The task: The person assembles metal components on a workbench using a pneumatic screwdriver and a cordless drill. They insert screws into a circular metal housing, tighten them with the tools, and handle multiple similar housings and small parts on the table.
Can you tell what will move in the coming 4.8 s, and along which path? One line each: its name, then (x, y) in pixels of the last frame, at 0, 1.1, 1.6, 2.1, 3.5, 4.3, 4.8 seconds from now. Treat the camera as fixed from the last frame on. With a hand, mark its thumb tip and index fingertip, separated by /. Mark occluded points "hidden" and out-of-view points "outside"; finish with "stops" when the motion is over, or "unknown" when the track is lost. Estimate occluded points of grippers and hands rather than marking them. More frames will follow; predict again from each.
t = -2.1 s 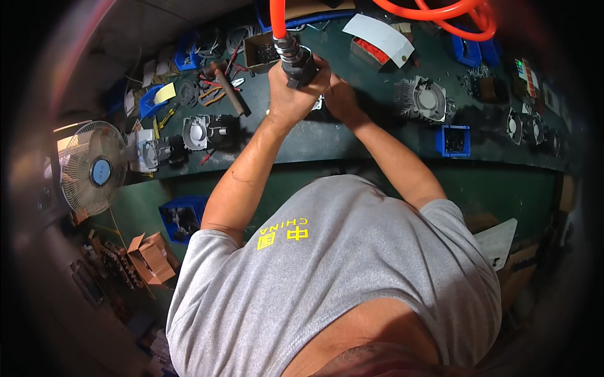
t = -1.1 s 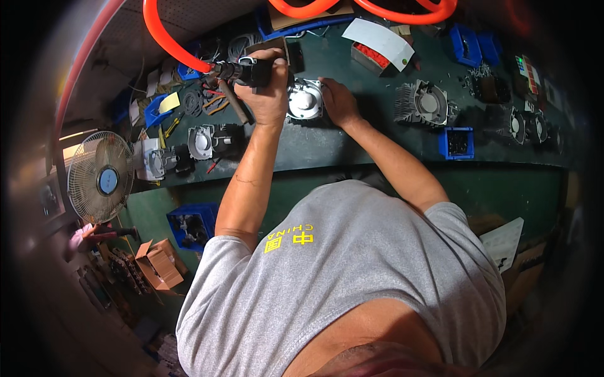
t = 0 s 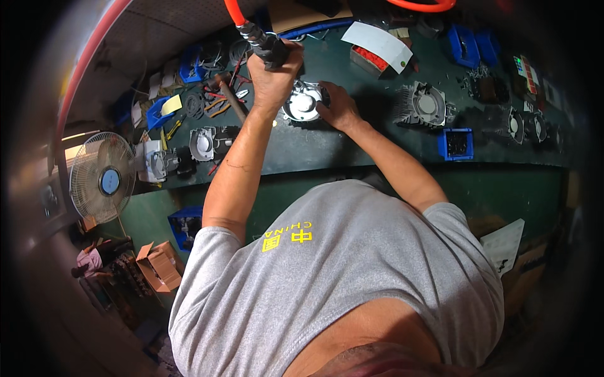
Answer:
black pneumatic screwdriver with orange air hose: (272, 52) (259, 113) (260, 112) (236, 94) (259, 99) (416, 92) (436, 108)
left hand: (297, 51)/(297, 47) (285, 111)/(280, 95) (287, 106)/(277, 99) (264, 84)/(260, 76) (287, 102)/(283, 91) (433, 88)/(431, 82) (451, 106)/(448, 93)
right hand: (318, 105)/(322, 82) (319, 102)/(323, 82) (320, 103)/(324, 83) (313, 101)/(314, 80) (330, 105)/(338, 80) (437, 102)/(437, 88) (436, 103)/(434, 91)

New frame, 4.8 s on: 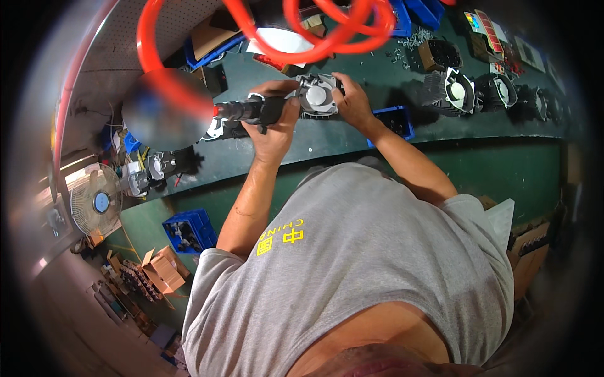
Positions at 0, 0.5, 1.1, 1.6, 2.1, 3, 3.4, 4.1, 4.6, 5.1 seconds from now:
black pneumatic screwdriver with orange air hose: (267, 110) (279, 112) (265, 90) (260, 74) (290, 52) (287, 47) (234, 33) (286, 49) (271, 64) (248, 83)
left hand: (293, 99)/(282, 88) (305, 101)/(292, 95) (294, 75)/(280, 64) (285, 59)/(276, 52) (318, 53)/(320, 43) (315, 47)/(315, 46) (269, 26)/(269, 23) (272, 53)/(271, 51) (243, 72)/(260, 88) (269, 67)/(266, 56)
right hand: (336, 90)/(335, 76) (334, 90)/(334, 78) (334, 92)/(335, 77) (334, 91)/(335, 77) (334, 91)/(335, 76) (334, 91)/(335, 77) (334, 90)/(335, 75) (302, 77)/(306, 83) (295, 93)/(305, 86) (281, 109)/(284, 86)

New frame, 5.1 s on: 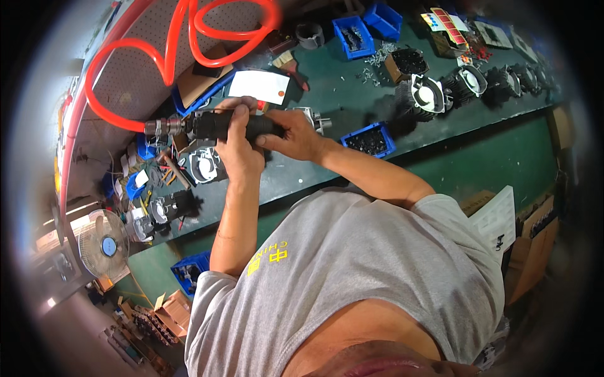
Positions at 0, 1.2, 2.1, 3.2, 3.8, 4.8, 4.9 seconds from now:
black pneumatic screwdriver with orange air hose: (229, 125) (232, 117) (268, 83) (229, 133) (240, 154) (252, 149) (253, 143)
left hand: (244, 110)/(241, 100) (250, 102)/(246, 99) (294, 85)/(292, 79) (248, 134)/(241, 128) (253, 159)/(248, 153) (264, 155)/(252, 144) (252, 147)/(254, 140)
right hand: (262, 145)/(262, 124) (313, 126)/(315, 106) (312, 125)/(313, 107) (297, 136)/(298, 135) (307, 135)/(301, 137) (255, 159)/(267, 155) (250, 155)/(268, 150)

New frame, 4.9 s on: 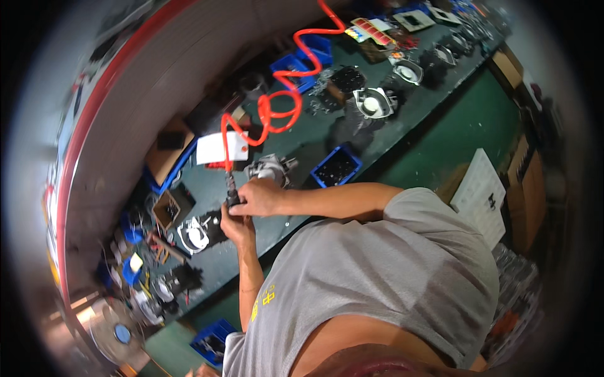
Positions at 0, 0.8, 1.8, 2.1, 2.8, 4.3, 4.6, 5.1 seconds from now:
black pneumatic screwdriver with orange air hose: (233, 201) (243, 188) (257, 193) (253, 203) hidden hidden hidden hidden
teal cordless drill: hidden hidden hidden (489, 51) (489, 51) (490, 45) (489, 45) (508, 66)
left hand: (233, 205)/(233, 199) (232, 196)/(238, 194) (261, 197)/(250, 192) (251, 202)/(247, 202) (409, 144)/(405, 144) (483, 66)/(480, 67) (486, 67)/(484, 68) (490, 77)/(487, 76)
right hand: (235, 213)/(249, 204) (244, 189)/(246, 202) (401, 240)/(403, 246) (404, 245)/(403, 249) (452, 180)/(450, 182) (477, 55)/(483, 59) (478, 54)/(483, 60) (497, 69)/(495, 72)

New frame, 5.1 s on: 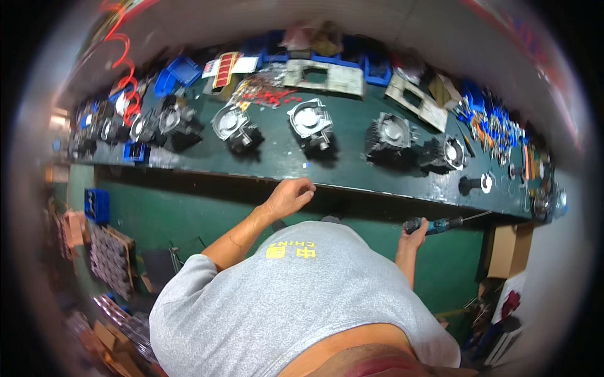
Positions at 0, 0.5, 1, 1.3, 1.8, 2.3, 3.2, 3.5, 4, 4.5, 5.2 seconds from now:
teal cordless drill: (432, 226) (171, 175) (91, 223) (84, 218) (79, 208) (77, 202) (74, 163) (73, 157) (79, 146) (82, 140) (81, 133)
left hand: (311, 194)/(312, 190) (200, 208)/(227, 180) (116, 216)/(114, 202) (102, 219)/(103, 213) (99, 211)/(100, 207) (97, 206)/(98, 203) (92, 171)/(93, 167) (90, 165)/(91, 161) (91, 157)/(94, 153) (92, 153)/(95, 151) (94, 145)/(96, 143)
right hand: (424, 217)/(420, 219) (230, 206)/(216, 186) (139, 208)/(148, 212) (139, 182)/(142, 183) (133, 179)/(136, 179) (139, 171)/(143, 168) (146, 156)/(148, 152) (143, 142)/(146, 141) (165, 113)/(169, 111) (176, 108)/(180, 105) (119, 127)/(122, 125)

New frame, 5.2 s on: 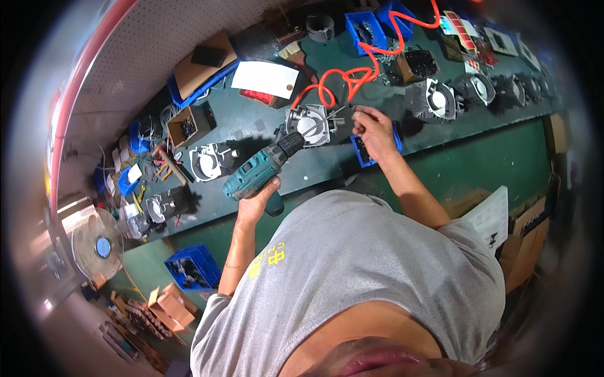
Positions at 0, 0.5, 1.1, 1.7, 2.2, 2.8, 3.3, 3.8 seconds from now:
teal cordless drill: (258, 172) (241, 180) (233, 183) (237, 164) (268, 97) (266, 90) (272, 88) (201, 121)
small metal screw: (353, 107) (335, 127) (304, 117) hidden hidden hidden hidden hidden
left hand: (277, 184)/(275, 177) (257, 191)/(255, 179) (252, 190)/(246, 182) (253, 174)/(248, 164) (267, 123)/(266, 100) (257, 117)/(262, 90) (264, 115)/(266, 97) (225, 142)/(218, 136)
right hand: (357, 115)/(354, 111) (341, 125)/(334, 124) (307, 114)/(306, 117) (329, 120)/(332, 104) (319, 127)/(322, 112) (318, 127)/(321, 112) (320, 125)/(322, 111) (321, 118)/(318, 104)

